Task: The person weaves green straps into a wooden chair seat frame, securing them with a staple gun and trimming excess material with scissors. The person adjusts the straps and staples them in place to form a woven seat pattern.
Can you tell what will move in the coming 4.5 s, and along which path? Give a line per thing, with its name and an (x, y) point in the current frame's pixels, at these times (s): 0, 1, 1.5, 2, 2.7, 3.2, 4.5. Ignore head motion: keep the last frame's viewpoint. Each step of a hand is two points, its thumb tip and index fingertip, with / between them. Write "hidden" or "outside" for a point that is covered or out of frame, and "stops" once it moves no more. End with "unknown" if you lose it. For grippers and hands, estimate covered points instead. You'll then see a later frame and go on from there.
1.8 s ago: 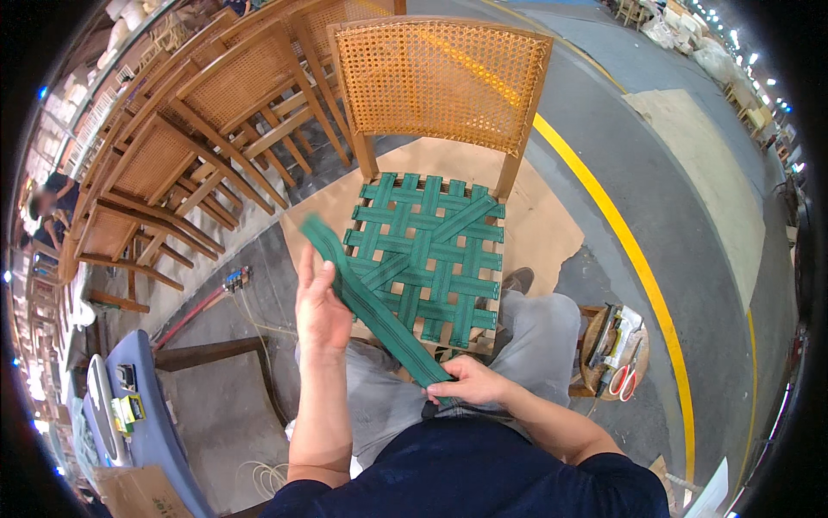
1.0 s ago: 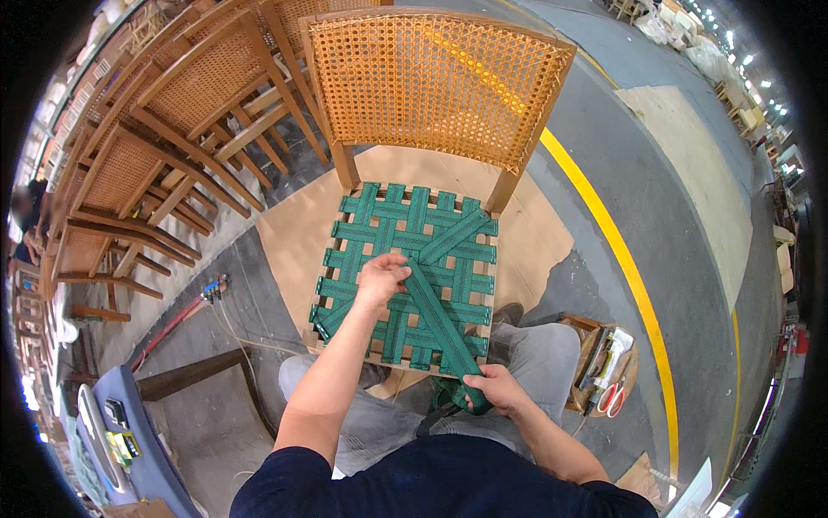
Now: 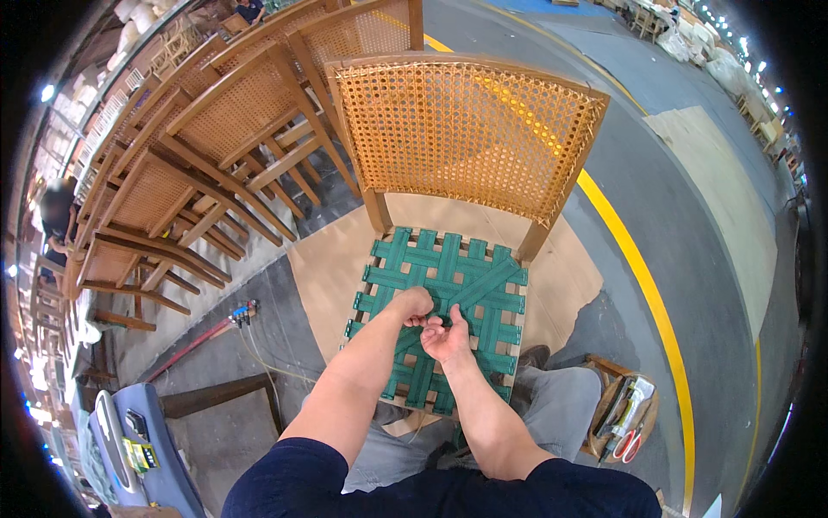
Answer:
green webbing strap: (441, 320) (430, 327) (423, 331) (442, 324) (423, 294) stops
pneumatic staple gun: (626, 407) (626, 407) (626, 407) hidden hidden hidden (634, 338)
left hand: (427, 307)/(425, 320) (398, 299)/(397, 286) (398, 294)/(400, 295) (418, 306)/(432, 305) (394, 262)/(391, 248) stops
right hand: (459, 305)/(433, 314) (417, 288)/(417, 278) (412, 292)/(407, 286) (414, 283)/(414, 280) (399, 239)/(400, 238) (399, 239)/(401, 236) (619, 346)/(641, 315)

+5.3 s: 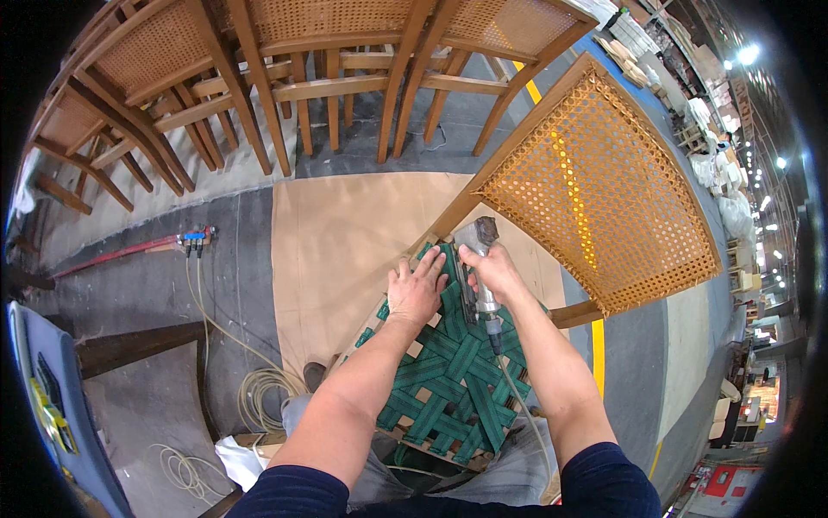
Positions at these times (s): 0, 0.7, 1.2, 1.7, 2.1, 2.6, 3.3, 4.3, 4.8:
pneumatic staple gun: (477, 269) (475, 271) (491, 271) (485, 273) (481, 269) (515, 330) (506, 337) stops
left hand: (442, 278)/(441, 254) (441, 279)/(441, 264) (440, 278)/(441, 264) (441, 280)/(440, 263) (440, 279)/(441, 263) (437, 279)/(437, 267) (422, 270)/(420, 259) (431, 266)/(431, 248) (439, 274)/(440, 256)
right hand: (459, 248)/(464, 252) (454, 254)/(457, 256) (471, 254)/(473, 258) (464, 256)/(473, 260) (460, 252)/(466, 253) (508, 307)/(506, 319) (433, 251)/(433, 249) (451, 254)/(452, 254) (442, 244)/(446, 239)

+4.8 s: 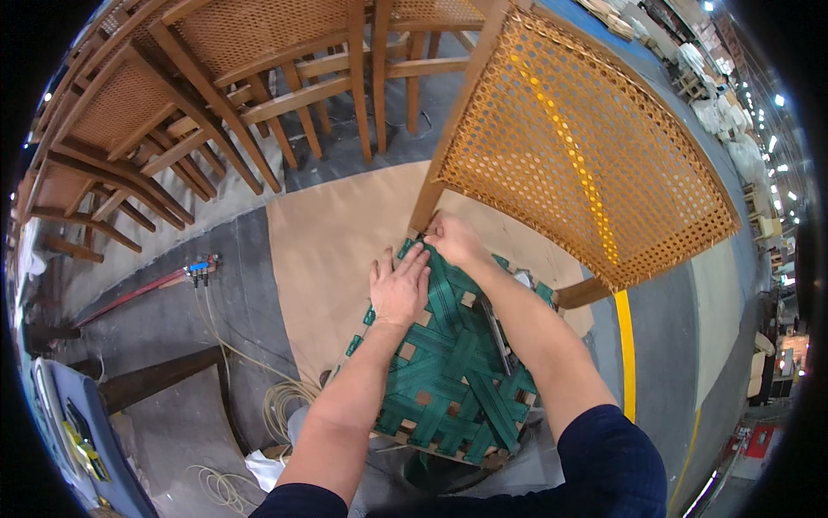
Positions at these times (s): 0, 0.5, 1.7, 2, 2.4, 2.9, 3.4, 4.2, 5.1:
pneumatic staple gun: (502, 329) (512, 317) (454, 264) (456, 264) (505, 299) (605, 454) (603, 490) stops
left hand: (426, 269)/(425, 250) (427, 270)/(425, 251) (432, 272)/(429, 252) (432, 271)/(429, 251) (427, 271)/(427, 252) (562, 428)/(569, 436) outside/(584, 486) (609, 469)/(619, 450) (640, 445)/(636, 441)
right hand: (427, 237)/(431, 231) (512, 318)/(522, 310) (435, 244)/(443, 246) (441, 245)/(447, 247) (505, 261)/(495, 261) (645, 424)/(612, 406) (626, 451)/(612, 440) (630, 463)/(620, 443) (624, 457)/(599, 458)

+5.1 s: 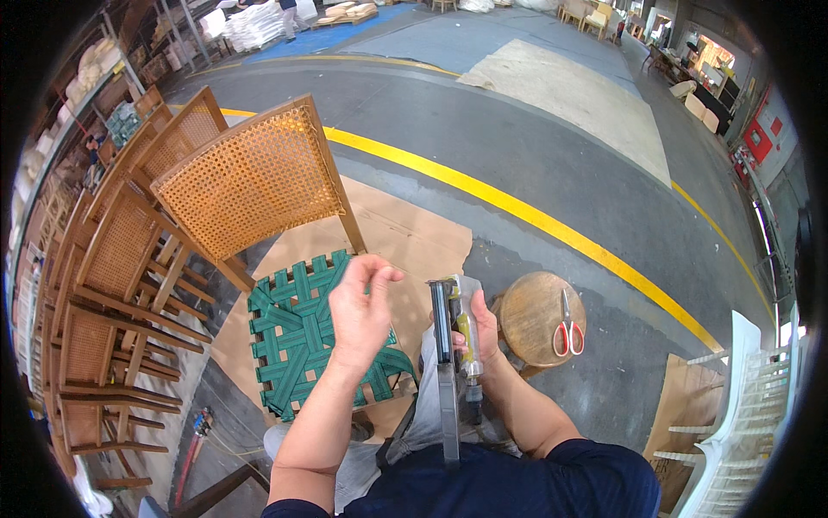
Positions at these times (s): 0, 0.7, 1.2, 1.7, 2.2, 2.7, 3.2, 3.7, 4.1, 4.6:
pneumatic staple gun: (457, 330) (568, 325) (569, 327) (545, 292) (460, 316) (482, 329) (487, 341) stops
red-handled scissors: (567, 326) (567, 326) (567, 326) (567, 326) (567, 326) (563, 328) (579, 304) (566, 311) (564, 310) (542, 329)
left hand: (386, 269)/(388, 269) (425, 368)/(438, 368) (412, 373)/(420, 371) (435, 366)/(442, 356) (474, 320)/(474, 312) (501, 342)/(501, 325) (499, 357)/(497, 343) stops
right hand: (486, 289)/(435, 310) (590, 287)/(561, 301) (569, 293)/(570, 305) (537, 262)/(539, 270) (474, 350)/(469, 313) (559, 350)/(575, 332) (593, 330)/(574, 304) (577, 330)/(560, 319) (568, 328)/(556, 321) (551, 334)/(538, 330)

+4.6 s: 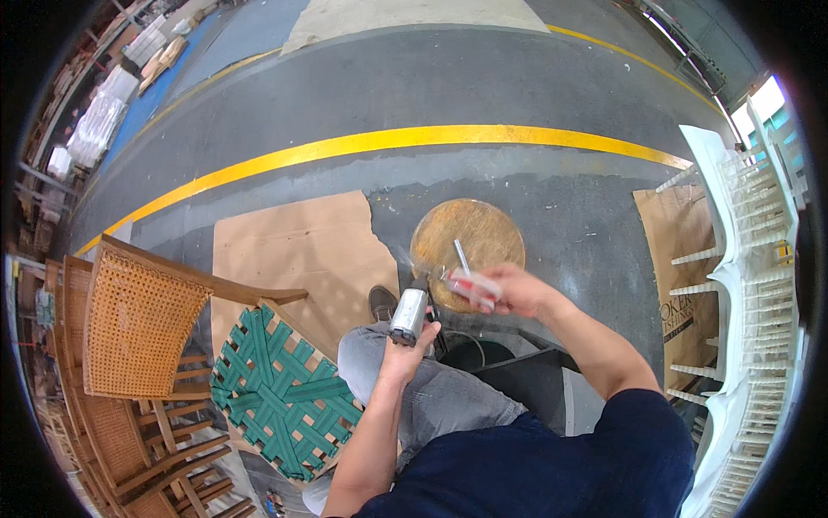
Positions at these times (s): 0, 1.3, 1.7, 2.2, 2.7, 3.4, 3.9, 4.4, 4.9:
pneumatic staple gun: (411, 317) (390, 325) (467, 290) (583, 238) (532, 254) (433, 288) (409, 296) (344, 367) (303, 413)
red-handled scissors: (463, 284) (495, 238) stops
strip of staples: (462, 256) (462, 256) (462, 256) (459, 251) (449, 275) hidden hidden hidden hidden
left hand: (438, 327)/(429, 314) (414, 319)/(395, 303) (484, 336)/(471, 278) (474, 264)/(451, 259) (447, 289)/(455, 284) (416, 345)/(396, 316) (359, 344)/(347, 340) (377, 425)/(347, 398) (319, 442)/(305, 419)
right hand: (475, 286)/(462, 284) (506, 256)/(510, 232) (465, 308)/(457, 291) (618, 212)/(573, 214) (569, 216)/(521, 224) (459, 235)/(401, 269) (427, 244)/(374, 278) (340, 306)/(339, 342) (289, 387)/(298, 387)

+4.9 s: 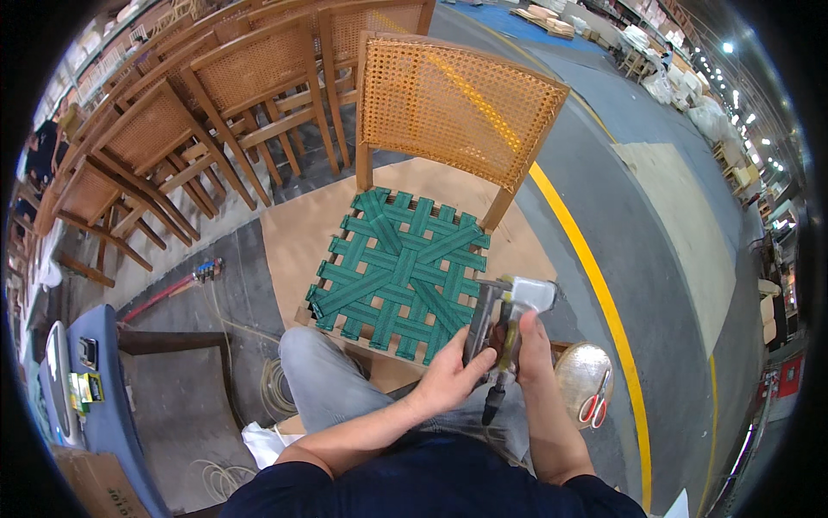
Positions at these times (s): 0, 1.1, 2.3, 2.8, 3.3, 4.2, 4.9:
green webbing strap: (388, 238) (395, 253) (397, 254) (396, 252) (397, 250) stops
pneumatic staple gun: (507, 326) (462, 251) (459, 220) (458, 250) (422, 203) (389, 198) (384, 198)
left hand: (495, 351)/(490, 327) (369, 206)/(366, 202) (373, 220)/(368, 206) (376, 220)/(369, 203) (378, 220)/(371, 203) (380, 219)/(372, 202) (376, 219)/(376, 219)
right hand: (533, 309)/(502, 309) (462, 239)/(480, 239) (377, 200)/(383, 200) (467, 254)/(477, 248) (415, 202)/(422, 208) (375, 194)/(382, 197) (370, 196)/(377, 199)

